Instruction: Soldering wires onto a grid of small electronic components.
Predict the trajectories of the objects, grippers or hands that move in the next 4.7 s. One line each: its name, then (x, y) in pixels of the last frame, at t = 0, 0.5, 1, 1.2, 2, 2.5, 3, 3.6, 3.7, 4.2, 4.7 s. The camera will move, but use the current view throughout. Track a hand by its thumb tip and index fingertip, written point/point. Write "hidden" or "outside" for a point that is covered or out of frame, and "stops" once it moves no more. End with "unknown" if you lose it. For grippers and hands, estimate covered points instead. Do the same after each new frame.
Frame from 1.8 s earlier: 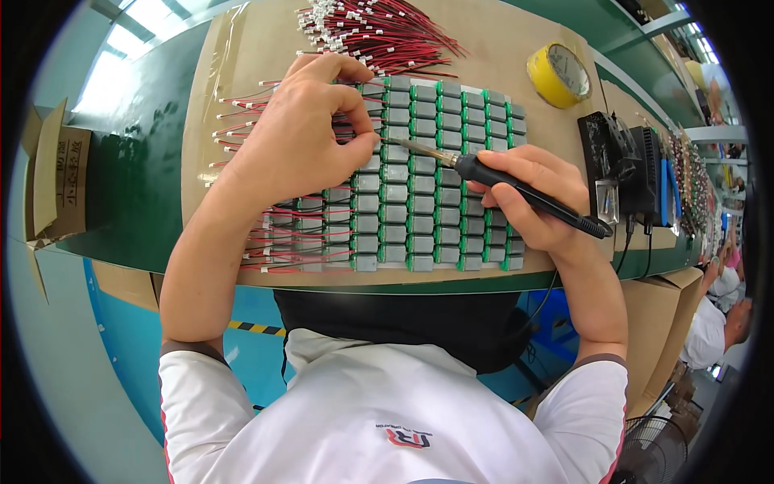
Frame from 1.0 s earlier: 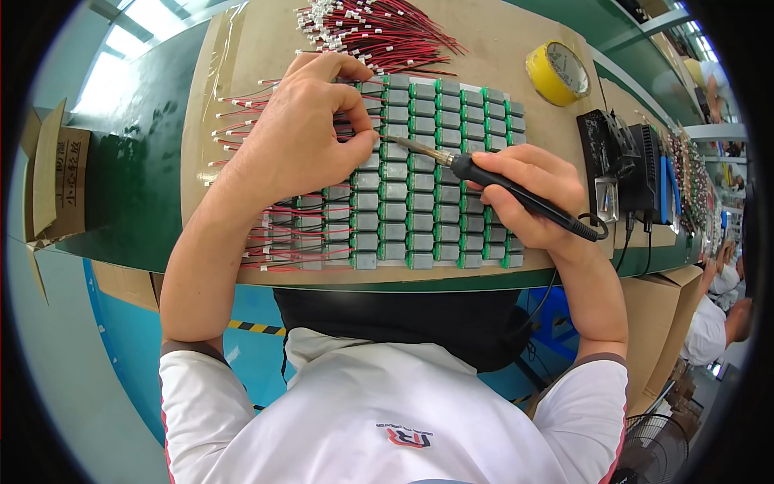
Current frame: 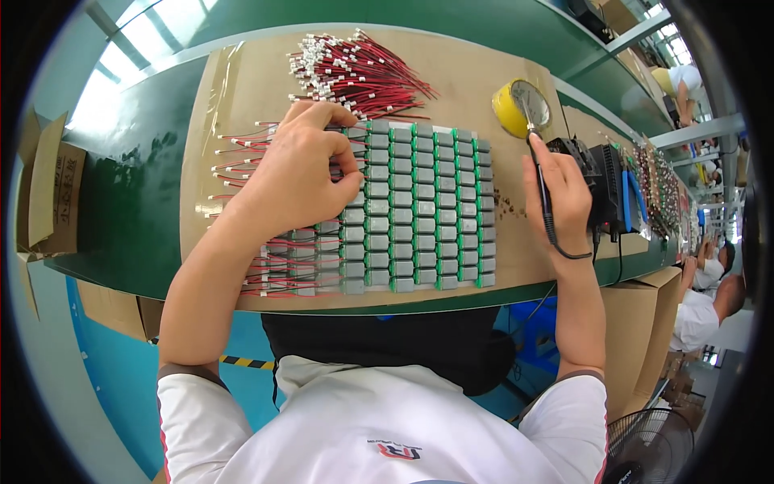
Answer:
black soldering iron: (539, 172) (466, 80) (454, 73) (474, 76) (430, 161) (431, 170) (472, 203) (464, 208) stops
red and black wire with white connector: hidden hidden hidden (423, 75) (340, 176) (331, 183) (356, 175) (356, 175) (356, 175) (357, 176) hidden
left hand: (348, 175)/(339, 171) (350, 176)/(344, 174) (352, 175)/(347, 172) (350, 175)/(345, 173) (368, 190)/(371, 181) (353, 189)/(349, 184) (350, 183)/(335, 180) stops
right hand: (530, 159)/(536, 133) (444, 85)/(440, 68) (437, 78)/(432, 62) (449, 84)/(446, 61) (397, 194)/(391, 154) (408, 183)/(397, 140) (470, 209)/(456, 176) (464, 215)/(448, 186) (464, 216)/(448, 186) unknown

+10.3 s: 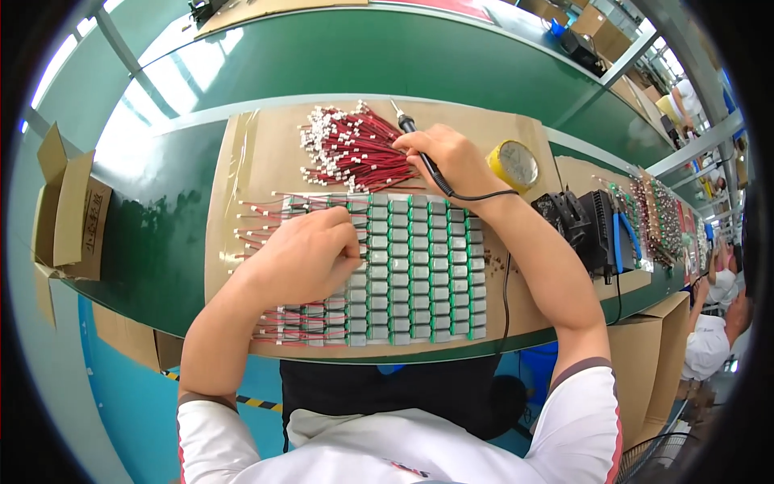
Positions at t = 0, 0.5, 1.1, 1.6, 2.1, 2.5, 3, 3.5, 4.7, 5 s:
black soldering iron: (420, 149) (451, 152) (429, 223) (437, 224) (439, 222) (435, 231) (467, 274) (458, 284) stops
red and black wire with white connector: hidden (408, 156) (371, 235) (335, 232) (341, 228) (343, 233) (329, 258) (334, 258) stops
left hand: (352, 262)/(345, 255) (354, 262)/(352, 253) (360, 246)/(356, 218) (364, 244)/(367, 236) (370, 236)/(375, 228) (372, 243)/(370, 234) (349, 262)/(342, 257) (350, 262)/(343, 257) unknown
right hand: (414, 155)/(401, 143) (435, 162)/(425, 140) (413, 239)/(400, 218) (404, 247)/(401, 223) (411, 235)/(408, 219) (411, 247)/(406, 220) (467, 276)/(455, 253) (458, 289)/(445, 267) stops

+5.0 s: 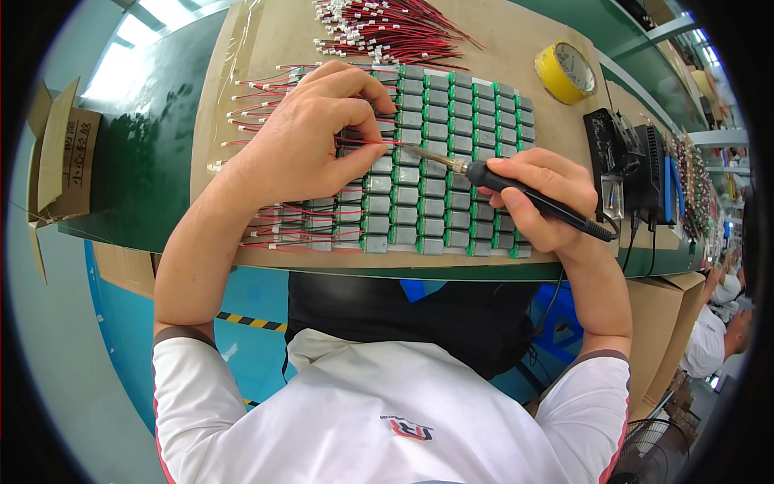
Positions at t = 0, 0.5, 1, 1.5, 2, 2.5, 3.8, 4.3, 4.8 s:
black soldering iron: (505, 185) (514, 160) (460, 122) (448, 121) (527, 153) (505, 199) (517, 190) (507, 33) (512, 34)
right hand: (502, 193)/(491, 162) (513, 164)/(502, 131) (424, 146)/(418, 118) (413, 147)/(403, 120) (520, 193)/(515, 102) (503, 206)/(491, 171) (517, 195)/(503, 164) (485, 36)/(481, 19) (494, 40)/(488, 19)

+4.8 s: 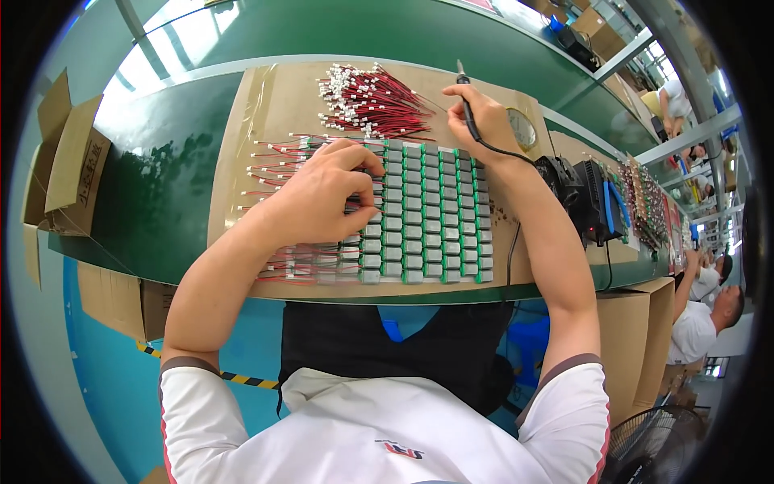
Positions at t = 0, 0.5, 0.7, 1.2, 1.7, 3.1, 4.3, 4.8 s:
black soldering iron: (467, 105) (476, 173) (439, 194) (453, 186) (442, 193) (467, 238) (470, 237) (476, 228)
red and black wire with white connector: (427, 99) (404, 181) (370, 215) (360, 205) (352, 196) (351, 213) stops
left hand: (364, 212)/(357, 206) (366, 187)/(374, 164) (383, 221)/(394, 205) (384, 214)/(387, 208) (378, 208)/(381, 203) (362, 217)/(360, 214) stops
right hand: (453, 112)/(448, 94) (444, 194)/(443, 161) (415, 223)/(409, 193) (417, 214)/(421, 182) (415, 213)/(414, 178) (471, 244)/(455, 221) (475, 243)/(459, 219) (481, 231)/(464, 207)

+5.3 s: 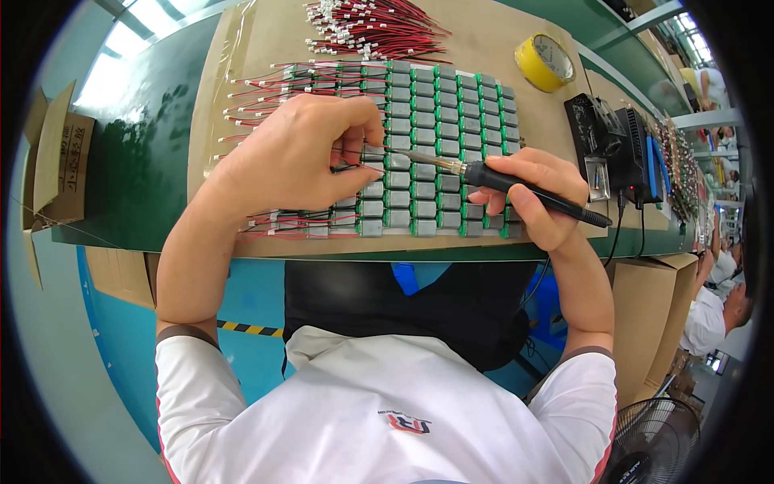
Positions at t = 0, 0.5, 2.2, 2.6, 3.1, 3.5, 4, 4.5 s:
black soldering iron: (501, 181) (502, 189) hidden (496, 191) (524, 93) (441, 12) (446, 2) (481, 18)
left hand: (362, 165)/(361, 151) (363, 169)/(357, 158) (365, 163)/(355, 155) (366, 162)/(356, 154) (369, 162)/(359, 155) (371, 173)/(363, 165) (366, 169)/(367, 153) (353, 68)/(346, 52)

